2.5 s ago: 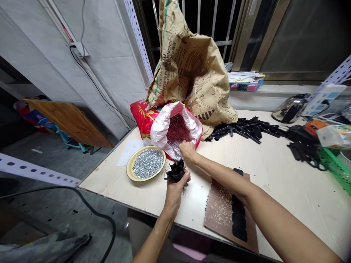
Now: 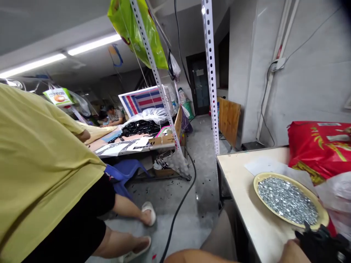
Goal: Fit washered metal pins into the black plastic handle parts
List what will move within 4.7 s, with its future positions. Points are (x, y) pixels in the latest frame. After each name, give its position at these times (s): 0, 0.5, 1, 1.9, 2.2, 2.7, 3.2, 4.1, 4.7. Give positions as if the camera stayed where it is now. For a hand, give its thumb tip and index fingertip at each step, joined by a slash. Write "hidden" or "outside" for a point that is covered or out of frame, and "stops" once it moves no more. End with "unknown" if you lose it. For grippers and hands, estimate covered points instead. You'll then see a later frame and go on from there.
bunch of black plastic handles: hidden hidden (311, 250) outside outside (335, 243) (339, 246) outside outside

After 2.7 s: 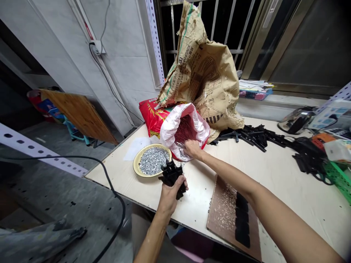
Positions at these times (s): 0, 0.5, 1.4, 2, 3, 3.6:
bunch of black plastic handles: (172, 175) (175, 173) (184, 169) (189, 167) (182, 168) (176, 165)
left hand: (184, 177)/(185, 178) (187, 177)/(185, 178) (194, 175)/(192, 175) (200, 175)/(196, 178) (190, 172)/(187, 175) (186, 170)/(183, 176)
right hand: (186, 148)/(186, 146) (197, 150)/(193, 146) (200, 163)/(196, 157) (208, 153)/(204, 148) (188, 142)/(185, 141) (188, 140)/(186, 138)

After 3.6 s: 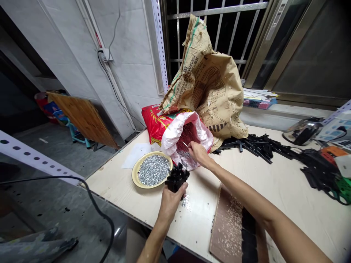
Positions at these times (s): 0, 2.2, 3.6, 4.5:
bunch of black plastic handles: (177, 178) (177, 181) (210, 171) (232, 152)
left hand: (188, 183)/(185, 190) (189, 186)/(184, 187) (216, 171)/(212, 167) (235, 154)/(228, 152)
right hand: (190, 149)/(189, 146) (188, 152)/(191, 152) (220, 171)/(209, 169) (241, 151)/(232, 146)

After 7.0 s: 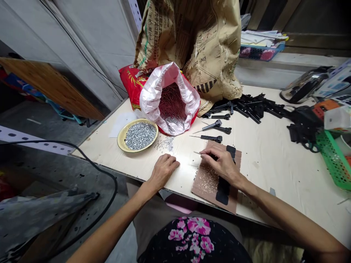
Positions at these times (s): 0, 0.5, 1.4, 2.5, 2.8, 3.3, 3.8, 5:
black plastic handle with pin: (213, 156) (209, 158) (249, 169) (269, 177) (280, 165) (277, 164) (270, 168) (280, 173)
left hand: (178, 165)/(181, 165) (190, 153)/(191, 152) (207, 154)/(206, 151) (226, 159)/(222, 158) (224, 156)/(221, 145) (219, 158)/(218, 148) (218, 157)/(218, 148) (193, 155)/(195, 152)
right hand: (204, 155)/(200, 154) (200, 155)/(195, 153) (216, 155)/(213, 157) (234, 162)/(230, 161) (245, 151)/(242, 151) (242, 164)/(239, 167) (235, 172)/(236, 173) (216, 136)/(215, 138)

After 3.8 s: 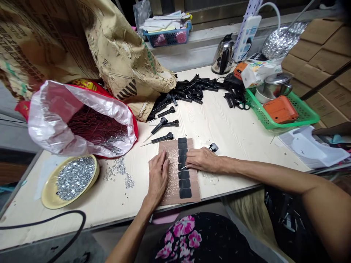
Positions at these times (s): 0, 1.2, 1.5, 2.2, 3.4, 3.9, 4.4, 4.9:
black plastic handle with pin: (212, 148) (221, 148) stops
black plastic handle with pin: (162, 138) (161, 142) (167, 139) (166, 167) (196, 163) hidden hidden hidden
left hand: (168, 162)/(167, 151) (137, 176)/(140, 170) (116, 199)/(120, 194) (110, 193)/(117, 190) (149, 169)/(151, 165) (165, 169)/(165, 158) (174, 179)/(173, 168) (167, 176)/(168, 168)
right hand: (187, 168)/(191, 167) (157, 142)/(161, 143) (147, 146)/(151, 147) (126, 186)/(125, 185) (159, 168)/(161, 167) (185, 152)/(185, 152) unknown

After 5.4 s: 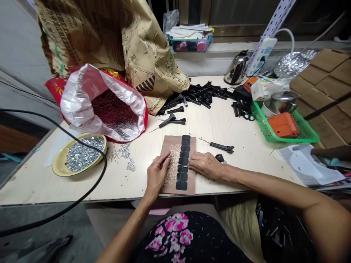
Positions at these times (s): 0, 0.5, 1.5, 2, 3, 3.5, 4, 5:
black plastic handle with pin: (219, 158) (222, 148) (226, 129) stops
black plastic handle with pin: (167, 121) (167, 121) (168, 141) (161, 161) (190, 153) (197, 154) (199, 157) (213, 157)
left hand: (170, 159)/(171, 151) (168, 160)/(171, 153) (123, 172)/(126, 170) (117, 168)/(122, 167) (148, 153)/(150, 151) (157, 152)/(159, 151) (163, 154)/(164, 155) (170, 154)/(168, 147)
right hand: (190, 166)/(192, 168) (196, 135)/(196, 134) (152, 143)/(148, 141) (134, 166)/(130, 165) (159, 153)/(159, 153) (167, 153)/(169, 153) (173, 156)/(171, 155) (191, 154)/(189, 157)

